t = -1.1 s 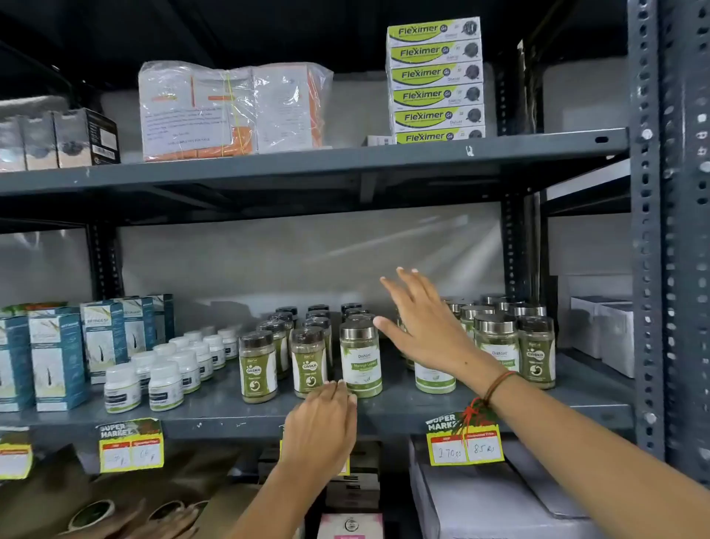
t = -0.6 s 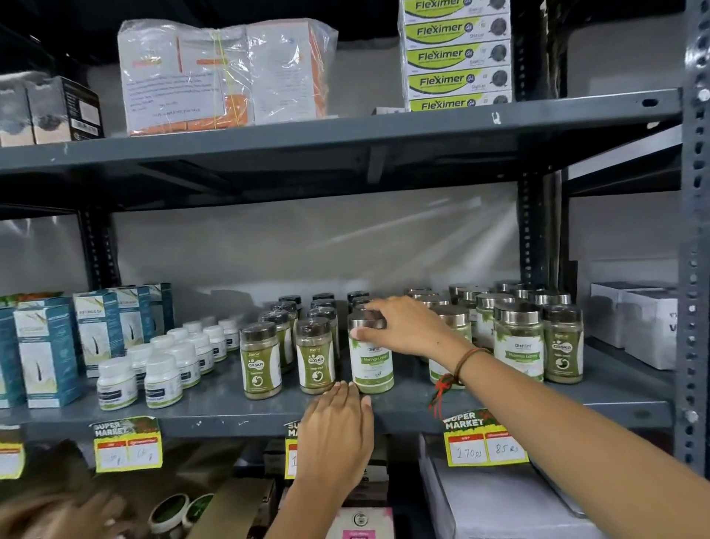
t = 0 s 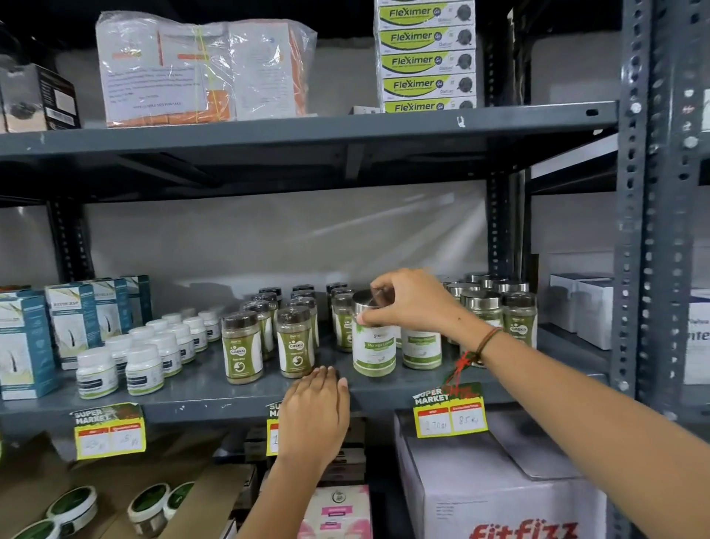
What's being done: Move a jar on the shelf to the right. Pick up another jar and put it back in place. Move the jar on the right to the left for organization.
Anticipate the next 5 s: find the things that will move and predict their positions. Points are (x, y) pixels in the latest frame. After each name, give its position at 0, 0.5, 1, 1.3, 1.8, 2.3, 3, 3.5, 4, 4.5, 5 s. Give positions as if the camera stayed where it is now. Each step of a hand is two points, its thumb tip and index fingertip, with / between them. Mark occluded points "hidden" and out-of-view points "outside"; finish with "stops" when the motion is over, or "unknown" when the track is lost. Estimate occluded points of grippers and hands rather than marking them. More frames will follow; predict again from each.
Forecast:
silver-lidded jar with white and green label: (374, 336) (543, 327) (580, 333) (581, 335) (571, 329) stops
dark-lidded jar with olive green label: (520, 323) (520, 323) (520, 323) (520, 323) (520, 323) (521, 326) (501, 239) (374, 289) (356, 339) stops
right hand: (356, 316)/(375, 300) (511, 295)/(560, 291) (543, 306)/(588, 300) (543, 304)/(591, 299) (526, 260)/(554, 249) (514, 326)/(501, 291) (496, 253)/(493, 206) (372, 295)/(365, 257) (351, 335)/(342, 302) (351, 330)/(345, 285) (480, 284)/(479, 259)

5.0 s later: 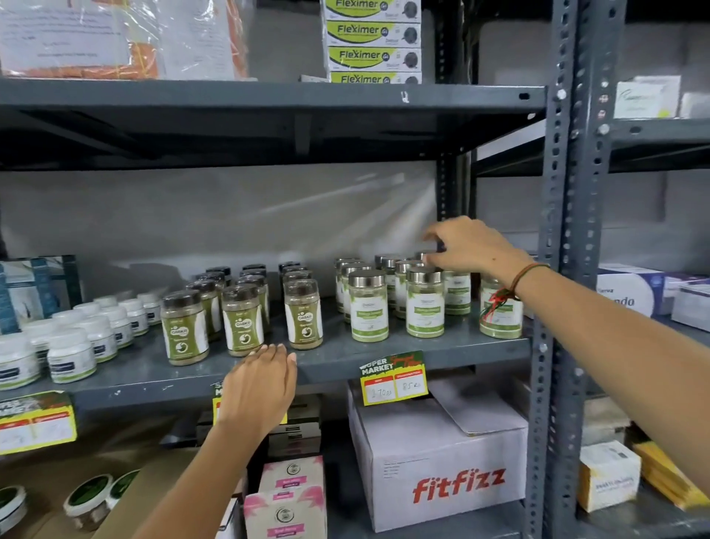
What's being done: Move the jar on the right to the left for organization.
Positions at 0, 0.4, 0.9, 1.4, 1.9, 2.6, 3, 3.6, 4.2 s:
silver-lidded jar with white and green label: (501, 308) (505, 303) (484, 299) (479, 298) stops
right hand: (423, 258)/(423, 235) (478, 278)/(495, 264) (465, 285)/(473, 264) (464, 287)/(459, 263) (410, 272)/(420, 265) (405, 262)/(409, 248) (305, 288)/(304, 260) (285, 303)/(297, 276) (285, 279)/(300, 255)

